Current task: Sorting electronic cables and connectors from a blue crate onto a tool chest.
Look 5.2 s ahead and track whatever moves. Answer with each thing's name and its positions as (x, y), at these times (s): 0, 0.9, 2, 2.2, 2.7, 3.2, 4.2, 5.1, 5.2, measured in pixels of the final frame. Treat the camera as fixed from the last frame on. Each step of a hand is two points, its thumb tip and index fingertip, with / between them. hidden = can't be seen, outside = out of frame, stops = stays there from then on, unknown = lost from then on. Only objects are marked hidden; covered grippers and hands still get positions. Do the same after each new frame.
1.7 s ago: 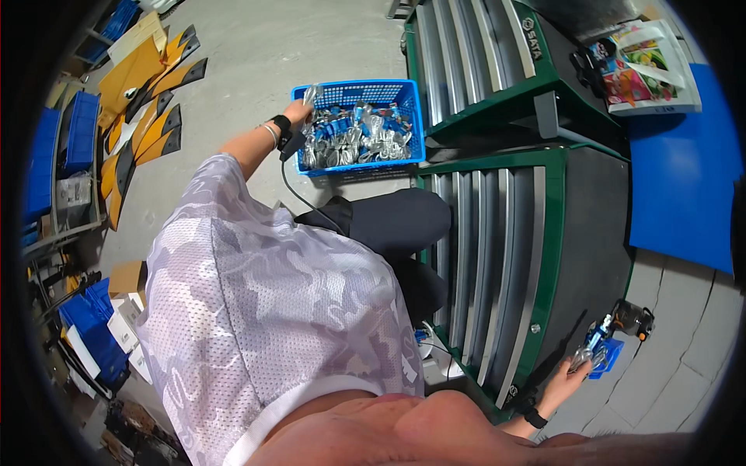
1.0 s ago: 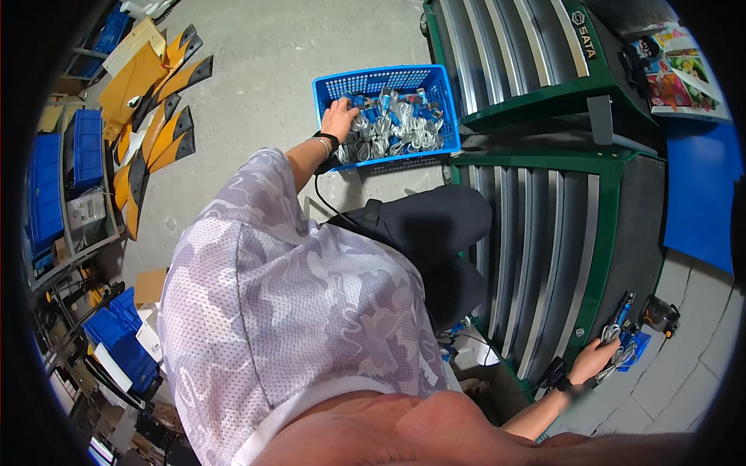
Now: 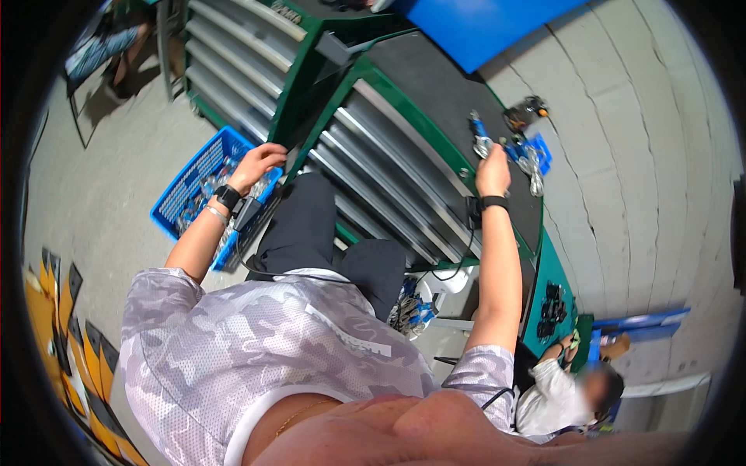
coiled silver cable with blue serial plug: (481, 140) (503, 143) (431, 245) (424, 246) (427, 254) (425, 263) (427, 269) (420, 272) (421, 273)
red and green terminal adapter: (474, 115) (483, 110) (435, 195) (424, 198) (423, 206) (417, 225) (416, 223) (420, 241) (419, 242)
left hand: (281, 159)/(285, 157) (488, 105)/(482, 102) (437, 204)/(449, 196) (426, 207)/(442, 201) (430, 222)/(440, 213) (414, 250)/(433, 222) (405, 224)/(428, 216) (414, 260)/(433, 232) (413, 262)/(432, 232)
right hand: (490, 155)/(492, 149) (499, 145)/(498, 143) (428, 237)/(423, 227) (421, 237)/(410, 234) (428, 248)/(411, 249) (426, 260)/(410, 261) (419, 273)/(413, 262) (415, 274)/(404, 265) (417, 275)/(405, 268)

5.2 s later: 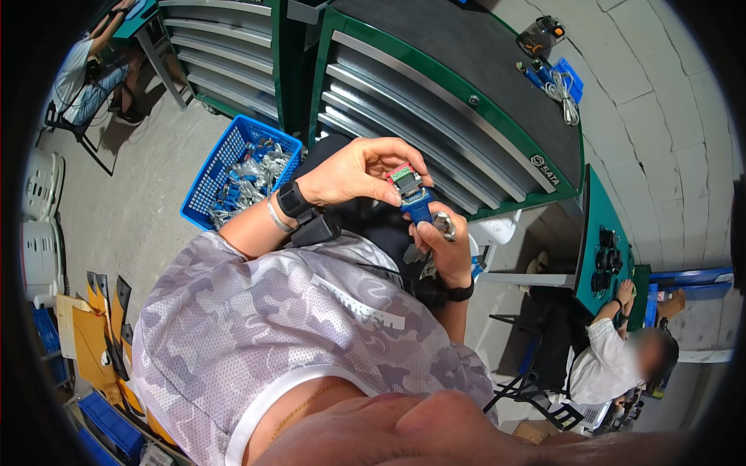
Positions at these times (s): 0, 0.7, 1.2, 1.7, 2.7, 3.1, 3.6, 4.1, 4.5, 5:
coiled silver cable with blue serial plug: (428, 220) (427, 222) (432, 217) (439, 211) (431, 207) (434, 204) (430, 198) (436, 204) (430, 203) (446, 200)
red and green terminal adapter: (404, 179) (399, 181) (401, 173) (424, 161) (426, 148) (435, 141) (437, 139) (447, 139) (435, 138) (457, 138)
left hand: (397, 204)/(422, 167) (392, 211)/(415, 178) (400, 202)/(418, 171) (415, 179)/(434, 144) (423, 165)/(437, 174) (415, 153)/(421, 142) (431, 194)/(428, 184) (425, 180)/(417, 181) stops
right hand: (420, 222)/(410, 217) (420, 224)/(413, 222) (422, 216)/(412, 215) (430, 207)/(420, 205) (428, 206)/(415, 192) (459, 193)/(431, 188) (413, 210)/(434, 173) (432, 204)/(445, 176) (423, 207)/(436, 176) (434, 200)/(451, 174)

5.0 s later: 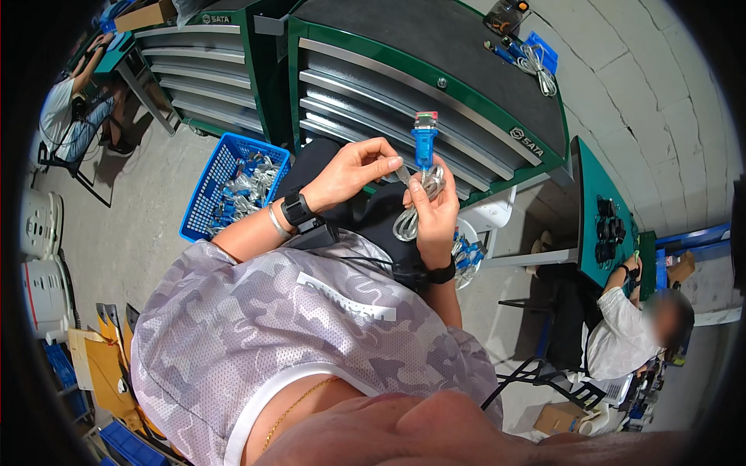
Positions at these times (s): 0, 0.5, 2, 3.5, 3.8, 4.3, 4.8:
coiled silver cable with blue serial plug: (424, 182) (428, 180) (507, 56) (483, 16) (493, 25) stops
red and green terminal adapter: (427, 120) (434, 119) hidden outside (461, 35) (455, 36) (450, 40)
left hand: (399, 161)/(393, 169) (395, 162)/(397, 170) (487, 14)/(488, 33) (476, 4)/(477, 4) (471, 26)/(487, 20) (476, 20)/(478, 34) (471, 22)/(475, 35)
right hand: (412, 183)/(427, 156) (411, 186)/(438, 160) (501, 54)/(503, 43) (502, 23)/(478, 26) (502, 23)/(488, 24) (500, 23)/(489, 22) (493, 23)/(483, 20)

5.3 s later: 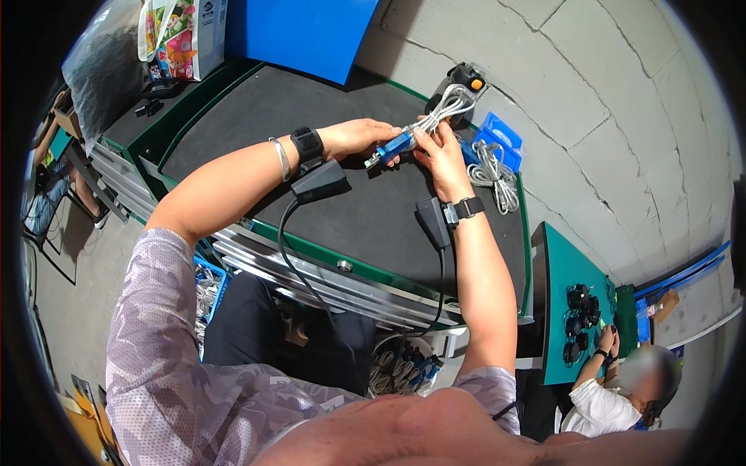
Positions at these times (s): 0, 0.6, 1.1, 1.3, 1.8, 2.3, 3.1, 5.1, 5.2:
coiled silver cable with blue serial plug: (427, 121) (426, 122) (423, 126) (424, 126) (425, 126) (425, 131) (444, 127) stops
red and green terminal adapter: (374, 162) (373, 166) (373, 169) (374, 170) (374, 169) (377, 170) (389, 144) (387, 114) (387, 113)
left hand: (399, 129)/(405, 147) (400, 143)/(389, 146) (397, 148)/(392, 142) (398, 146)/(392, 144) (400, 131)/(390, 141) (401, 138)/(399, 150) (398, 121)/(400, 144) (397, 134)/(401, 108) (396, 133)/(401, 106)
right hand: (417, 131)/(419, 121) (413, 132)/(420, 125) (430, 123)/(420, 132) (432, 124)/(419, 134) (429, 124)/(422, 133) (435, 124)/(424, 135) (458, 122)/(446, 126) (441, 120)/(435, 116) (440, 121)/(437, 115)

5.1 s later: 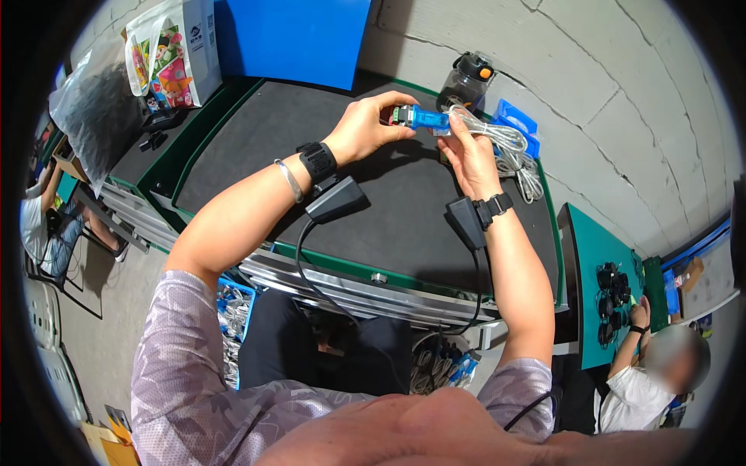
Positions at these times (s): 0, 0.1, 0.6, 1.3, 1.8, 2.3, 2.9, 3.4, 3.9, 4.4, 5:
coiled silver cable with blue serial plug: (464, 123) (465, 124) (467, 124) (465, 126) (459, 124) (457, 118) (448, 122) (439, 124) (455, 122) (456, 123) (457, 114)
red and green terminal adapter: (400, 115) (400, 115) (396, 117) (395, 116) (390, 115) (392, 119) (421, 179) (412, 185) (413, 163) (415, 163) (408, 154)
left hand: (413, 136)/(413, 107) (412, 135)/(412, 106) (409, 137)/(411, 107) (414, 137)/(412, 106) (411, 135)/(409, 106) (413, 126)/(406, 116) (417, 117)/(419, 144) (420, 134)/(418, 146) (420, 138)/(412, 159) (421, 146)/(417, 160) (423, 143)/(423, 158)
right hand: (456, 116)/(449, 112) (455, 116)/(450, 111) (450, 118)/(453, 108) (447, 118)/(453, 108) (463, 112)/(447, 110) (465, 114)/(444, 108) (457, 113)/(444, 121) (451, 116)/(437, 122) (467, 112)/(452, 117) (468, 112)/(454, 120) (463, 112)/(455, 112)

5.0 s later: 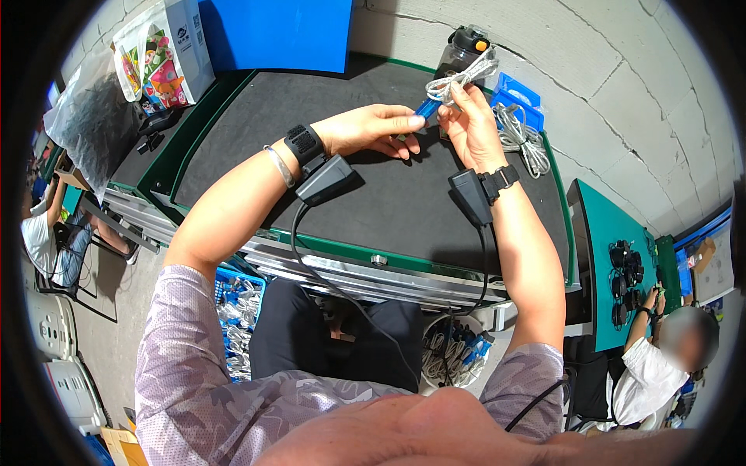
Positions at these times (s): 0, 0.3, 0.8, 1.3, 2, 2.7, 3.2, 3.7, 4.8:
coiled silver cable with blue serial plug: (452, 87) (456, 95) (458, 97) (458, 98) (456, 98) (433, 106) (430, 104) (435, 111) (417, 121)
red and green terminal adapter: (404, 132) (404, 136) (403, 126) (400, 124) (397, 127) (391, 168) (392, 170) (415, 184) (430, 193)
left hand: (418, 118)/(421, 134) (416, 122)/(420, 135) (408, 105)/(417, 128) (407, 104)/(412, 125) (405, 98)/(409, 132) (417, 109)/(419, 123) (413, 108)/(420, 118) (418, 113)/(423, 129) (388, 117)/(420, 87)
right hand: (458, 85)/(451, 85) (460, 86)/(456, 91) (462, 86)/(458, 95) (466, 84)/(461, 92) (463, 84)/(458, 90) (446, 87)/(432, 102) (455, 86)/(435, 101) (454, 86)/(433, 100) (429, 104)/(418, 100)

